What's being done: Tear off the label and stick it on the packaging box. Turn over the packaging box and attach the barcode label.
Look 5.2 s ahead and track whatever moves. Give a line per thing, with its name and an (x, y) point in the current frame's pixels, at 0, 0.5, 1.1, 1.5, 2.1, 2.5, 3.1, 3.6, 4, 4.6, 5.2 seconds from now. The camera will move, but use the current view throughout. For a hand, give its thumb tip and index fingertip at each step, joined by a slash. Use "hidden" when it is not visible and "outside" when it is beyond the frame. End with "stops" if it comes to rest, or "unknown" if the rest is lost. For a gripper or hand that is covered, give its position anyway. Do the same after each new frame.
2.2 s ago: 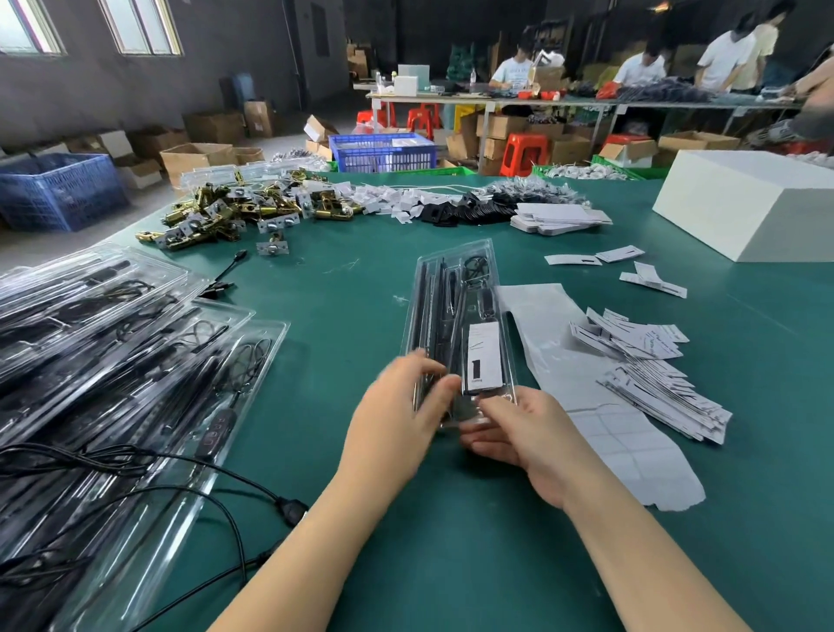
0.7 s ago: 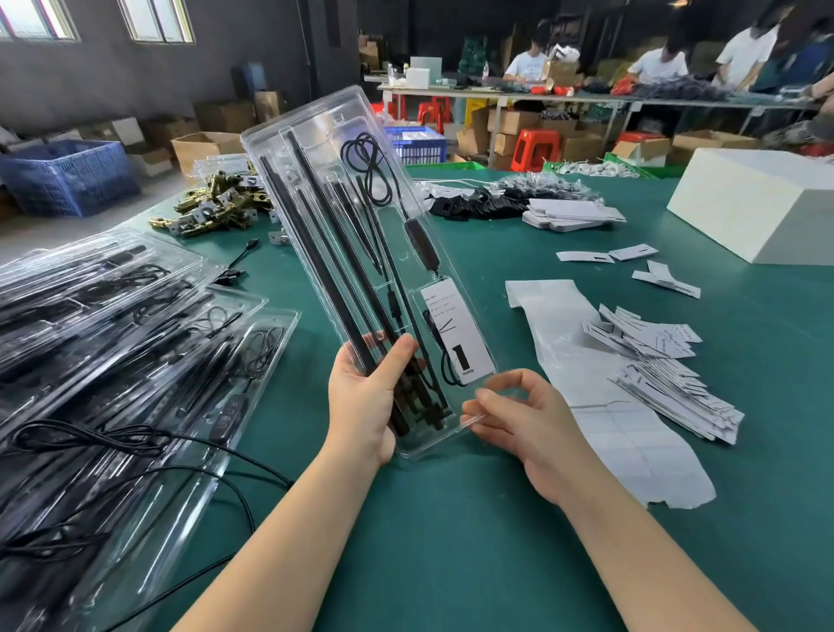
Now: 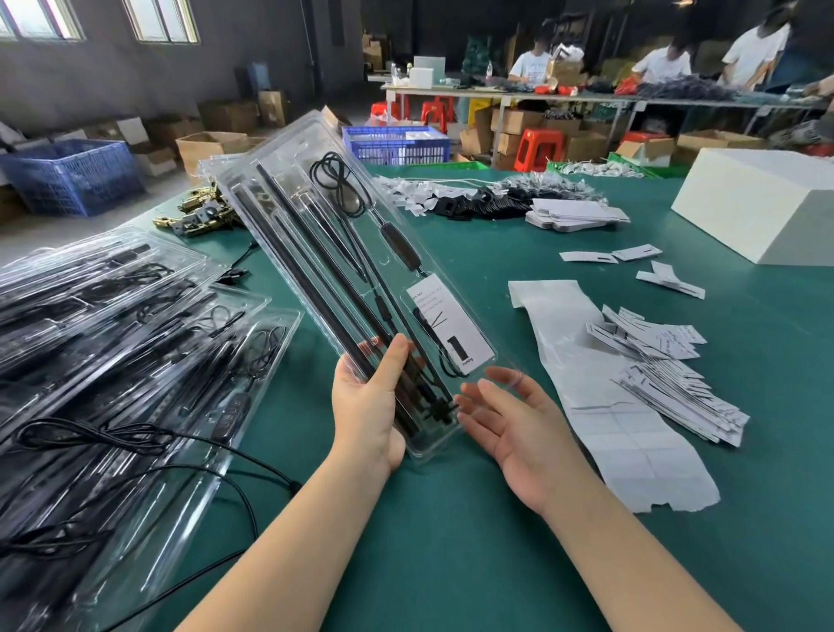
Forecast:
clear blister package with black rods and white card: (362, 284) (361, 279) (387, 313) (438, 326) (436, 335) (417, 331) (397, 327) (365, 332) (362, 340) (397, 361) (403, 386)
long white sheet of barcode labels: (602, 391) (602, 391) (602, 391) (602, 391) (602, 391) (602, 391) (599, 381) (573, 388) (623, 329) (475, 372) (494, 368)
left hand: (411, 340)/(391, 341) (416, 340)/(396, 341) (407, 336)/(399, 342) (414, 342)/(435, 356) (353, 309)/(401, 325) (416, 342)/(412, 343) (414, 343)/(418, 343) (401, 340)/(401, 337) (397, 343)/(395, 345) (484, 413)/(482, 386) (447, 332)/(446, 343)
right hand: (475, 382)/(483, 371) (481, 378)/(492, 370) (471, 383)/(483, 356) (496, 361)/(496, 359) (530, 358)/(509, 345) (549, 380)/(614, 319) (555, 397)/(618, 397) (577, 385)/(606, 355) (657, 321)/(682, 300) (551, 368)/(532, 339) (518, 366)/(538, 344)

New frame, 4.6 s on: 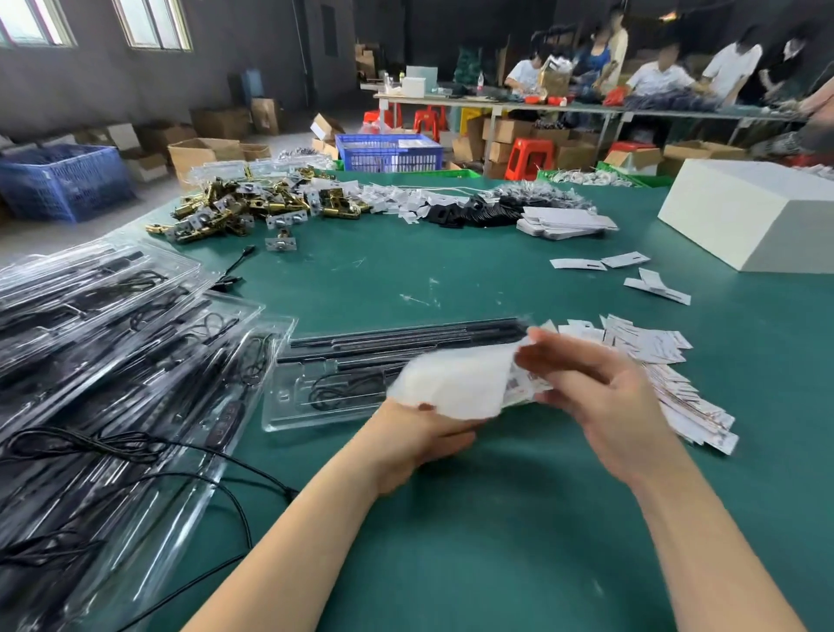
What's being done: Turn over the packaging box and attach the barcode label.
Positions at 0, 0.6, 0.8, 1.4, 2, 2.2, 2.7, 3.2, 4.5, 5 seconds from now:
clear blister package with black rods and white card: (391, 367) (398, 392) (398, 392) (398, 392) (398, 392) (398, 392) (398, 392) (398, 392) (398, 392) (484, 387)
long white sheet of barcode labels: (467, 378) (484, 378) (535, 409) (537, 386) (446, 386) (461, 384) (490, 389) (494, 400) (459, 415) (480, 401)
small barcode sticker: hidden hidden hidden hidden hidden hidden hidden (464, 386) (366, 353) (375, 358)
left hand: (477, 418)/(475, 391) (441, 339)/(439, 349) (437, 312)/(445, 304) (494, 367)/(494, 338) (434, 372)/(397, 324) (433, 370)/(433, 340) (470, 385)/(473, 372) (458, 380)/(468, 382) (351, 329)/(360, 340) (361, 332)/(370, 345)
right hand: (541, 373)/(523, 345) (509, 372)/(529, 350) (558, 333)/(561, 346) (554, 291)/(549, 289) (477, 377)/(473, 372) (471, 381)/(467, 385) (464, 402)/(492, 424) (450, 401)/(468, 425) (545, 449)/(571, 457) (448, 417)/(457, 370)

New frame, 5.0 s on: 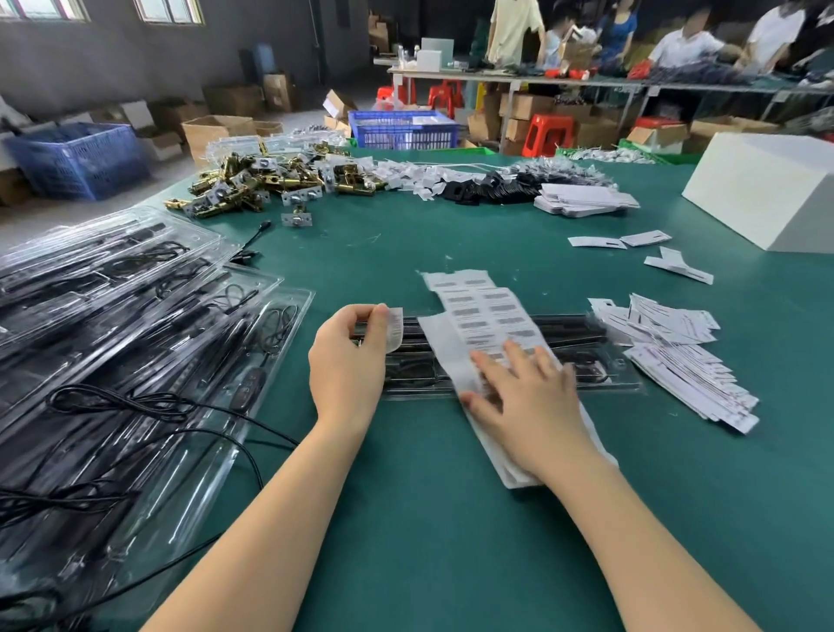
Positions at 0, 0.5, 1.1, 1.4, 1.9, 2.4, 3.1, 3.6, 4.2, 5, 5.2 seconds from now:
clear blister package with black rods and white card: (502, 354) (519, 352) (521, 348) (527, 359) (536, 362) stops
long white sheet of barcode labels: (502, 358) (572, 359) (554, 402) stops
small barcode sticker: (392, 328) (412, 335) (422, 336) (423, 335) (464, 350) (462, 349) (453, 345) (462, 342) (468, 337) (460, 348) (455, 334)
left hand: (379, 302)/(388, 315) (402, 312)/(409, 321) (411, 315)/(420, 330) (419, 313)/(424, 333) (462, 350)/(456, 349) (465, 348)/(458, 356) (475, 358)/(463, 352) (434, 332)/(433, 334) (424, 334)/(425, 343) (444, 347)/(439, 349) (436, 339)/(434, 347)
right hand: (463, 388)/(473, 344) (521, 365)/(539, 350) (457, 372)/(456, 355) (457, 375)/(462, 373) (476, 341)/(470, 357) (467, 348)/(468, 360) (473, 350)/(475, 356) (482, 342)/(482, 349) (487, 345)/(486, 346) (483, 348)/(482, 349) (484, 349)/(486, 340)

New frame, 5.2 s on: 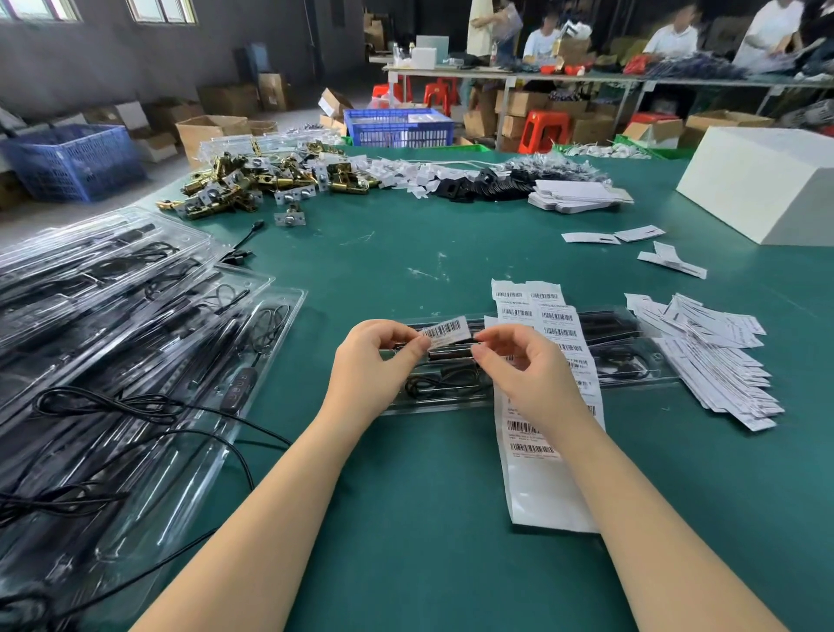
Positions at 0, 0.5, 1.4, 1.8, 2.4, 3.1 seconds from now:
long white sheet of barcode labels: (547, 399) (569, 387) stops
small barcode sticker: (446, 331) (448, 347) (444, 355) (439, 370) stops
left hand: (427, 336)/(424, 344) (427, 346)/(420, 355) (429, 349)/(420, 363) (422, 363)/(411, 380) (421, 369)/(405, 375) (416, 352)/(392, 343)
right hand: (474, 346)/(477, 337) (463, 383)/(468, 351) (461, 347)/(463, 362) (455, 356)/(463, 371) (454, 362)/(468, 366) (461, 368)/(465, 340)

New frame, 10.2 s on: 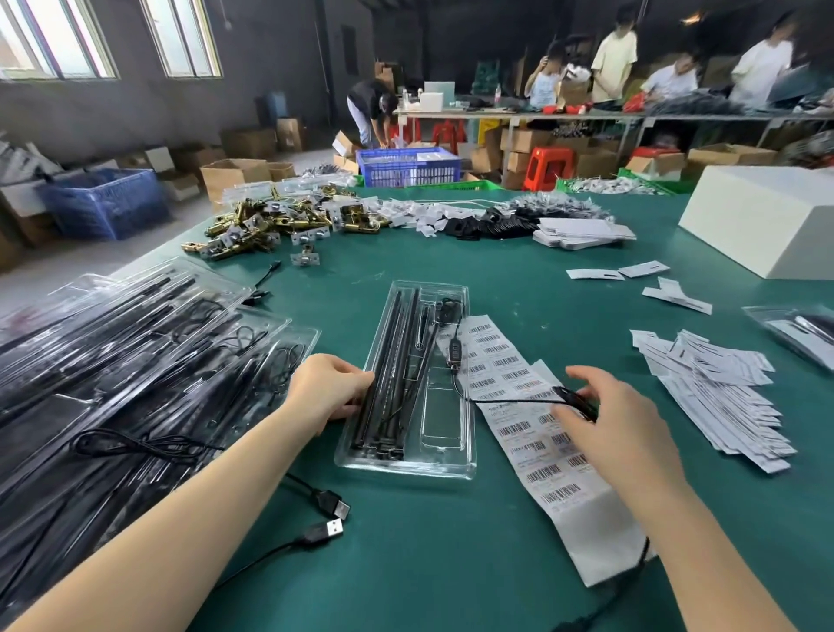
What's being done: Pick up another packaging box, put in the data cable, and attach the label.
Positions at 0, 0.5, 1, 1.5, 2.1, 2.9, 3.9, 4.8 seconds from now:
coiled black USB cable: (576, 403) (581, 377) (482, 321) (464, 358) (460, 360) (446, 378) (489, 362) (470, 354)
left hand: (372, 373)/(366, 381) (452, 367)/(467, 315) (487, 325)/(491, 324) (465, 340)/(486, 354) (456, 340)/(484, 348) (440, 339)/(449, 352) (505, 367)/(512, 378) (490, 356)/(495, 373)
right hand: (554, 406)/(563, 367) (571, 384)/(573, 348) (564, 364)/(567, 355) (522, 353)/(505, 348) (488, 398)/(476, 348) (491, 415)/(483, 400) (537, 368)/(548, 352) (508, 383)/(507, 365)

